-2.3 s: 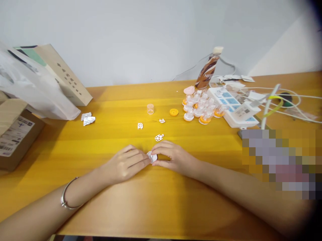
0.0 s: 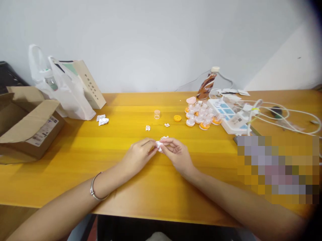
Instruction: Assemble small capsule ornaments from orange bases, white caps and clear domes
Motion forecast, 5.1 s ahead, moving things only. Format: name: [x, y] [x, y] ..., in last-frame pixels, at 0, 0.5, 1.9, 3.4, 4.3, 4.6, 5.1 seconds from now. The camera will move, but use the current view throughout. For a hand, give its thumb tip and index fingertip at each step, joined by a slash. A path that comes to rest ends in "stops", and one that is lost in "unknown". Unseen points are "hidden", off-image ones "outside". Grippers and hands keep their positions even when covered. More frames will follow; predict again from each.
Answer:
white round cap: [159, 146] [160, 147] [160, 145] [156, 157] [159, 162] [159, 156] [159, 150]
orange round base: [178, 118] [178, 118] [178, 118] [178, 118] [178, 115] [152, 136] [151, 143]
left hand: [157, 148]/[159, 146] [156, 150]/[160, 145] [157, 149]/[157, 146] [158, 143]/[164, 133] [178, 117]/[181, 114] [148, 135]/[155, 128] [149, 147]/[153, 137]
right hand: [160, 146]/[162, 143] [161, 145]/[163, 143] [162, 151]/[158, 140] [159, 164]/[152, 152] [164, 170]/[155, 157] [162, 163]/[156, 151] [159, 156]/[158, 146]

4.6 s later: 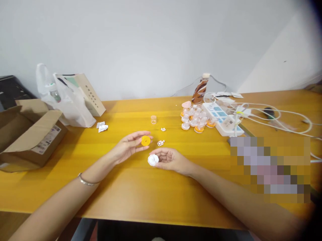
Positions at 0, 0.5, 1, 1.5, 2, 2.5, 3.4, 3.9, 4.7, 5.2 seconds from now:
orange round base: [146, 141] [145, 148] [149, 153] [151, 155] [150, 157] [151, 155] [151, 158] [150, 163] [153, 165] [153, 165]
left hand: [142, 140]/[149, 133] [144, 151]/[148, 142] [150, 158]/[151, 150] [151, 161]/[152, 152] [152, 161]/[150, 155] [150, 160]/[153, 152] [148, 162]/[156, 153] [148, 168]/[155, 161] [144, 140]/[143, 130] [145, 137]/[148, 137]
right hand: [156, 167]/[151, 155] [154, 160]/[153, 150] [153, 161]/[152, 151] [153, 162]/[153, 151] [151, 163]/[151, 155] [152, 164]/[153, 153] [153, 163]/[153, 152] [163, 145]/[164, 143] [164, 139]/[163, 141] [160, 146]/[164, 146]

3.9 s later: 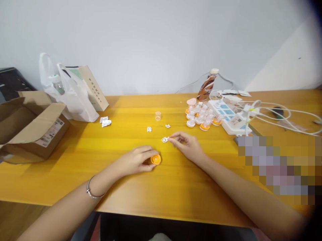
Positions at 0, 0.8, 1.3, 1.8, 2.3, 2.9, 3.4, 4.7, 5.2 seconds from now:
square white patterned cutout: [149, 129] [149, 129] [149, 129] [149, 129] [153, 133] [157, 139] [159, 139] [162, 144] hidden
left hand: [154, 164]/[161, 157] [149, 136]/[149, 126] [150, 133]/[152, 133] [144, 145]/[142, 131] [150, 135]/[151, 136] [158, 140]/[160, 140] [160, 142]/[162, 135] [166, 144]/[164, 144] [161, 142]/[164, 139]

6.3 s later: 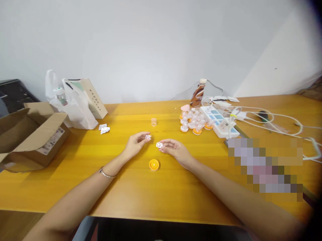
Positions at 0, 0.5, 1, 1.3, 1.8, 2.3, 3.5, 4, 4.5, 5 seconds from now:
orange round base: [154, 165] [154, 165] [154, 165] [154, 165] [154, 165] [154, 163] [159, 149] [161, 146] [160, 148] [160, 150]
long white patterned cutout: [159, 145] [158, 147] [159, 147] [158, 146] [153, 145] [153, 159] [158, 144] [160, 142] [156, 144] [156, 147]
small white patterned cutout: [148, 137] [156, 147] [157, 147] hidden hidden hidden hidden hidden hidden hidden
clear plastic dome: [153, 122] [153, 122] [153, 122] [153, 122] [153, 122] [153, 122] [153, 122] [154, 124] [151, 141] [153, 146]
left hand: [149, 140]/[150, 135] [156, 148]/[160, 143] [158, 148]/[161, 144] [158, 148]/[159, 140] [154, 146]/[156, 143] [155, 160]/[155, 160] [153, 140]/[154, 133] [157, 125]/[156, 120] [153, 145]/[150, 137] [155, 152]/[154, 143]
right hand: [161, 149]/[160, 143] [161, 151]/[160, 145] [160, 150]/[161, 145] [161, 147]/[163, 146] [158, 155]/[161, 145] [155, 168]/[156, 156] [158, 152]/[157, 148] [160, 149]/[160, 143] [159, 152]/[158, 146] [158, 154]/[156, 148]

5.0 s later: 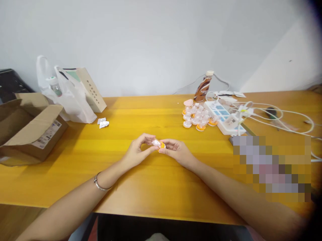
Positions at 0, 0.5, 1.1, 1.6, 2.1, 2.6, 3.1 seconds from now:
white round cap: [163, 148] [161, 152] [161, 153] [161, 153] [160, 156] [157, 154] [157, 157]
orange round base: [162, 146] [160, 150] [160, 151] [160, 151] [158, 154] [156, 152] [155, 155]
long white patterned cutout: [157, 143] [156, 145] [156, 146] [156, 146] [155, 148] [153, 148] [152, 149]
clear plastic dome: [155, 142] [155, 145] [156, 146] [156, 146] [154, 148] [152, 148] [151, 149]
left hand: [157, 148]/[156, 139] [154, 145]/[155, 133] [152, 148]/[159, 138] [152, 146]/[155, 136] [151, 146]/[156, 141] [150, 146]/[150, 140] [148, 147]/[155, 143]
right hand: [160, 151]/[158, 145] [159, 150]/[157, 149] [159, 150]/[156, 149] [159, 152]/[156, 149] [161, 148]/[155, 152] [156, 154]/[152, 147] [158, 152]/[152, 150]

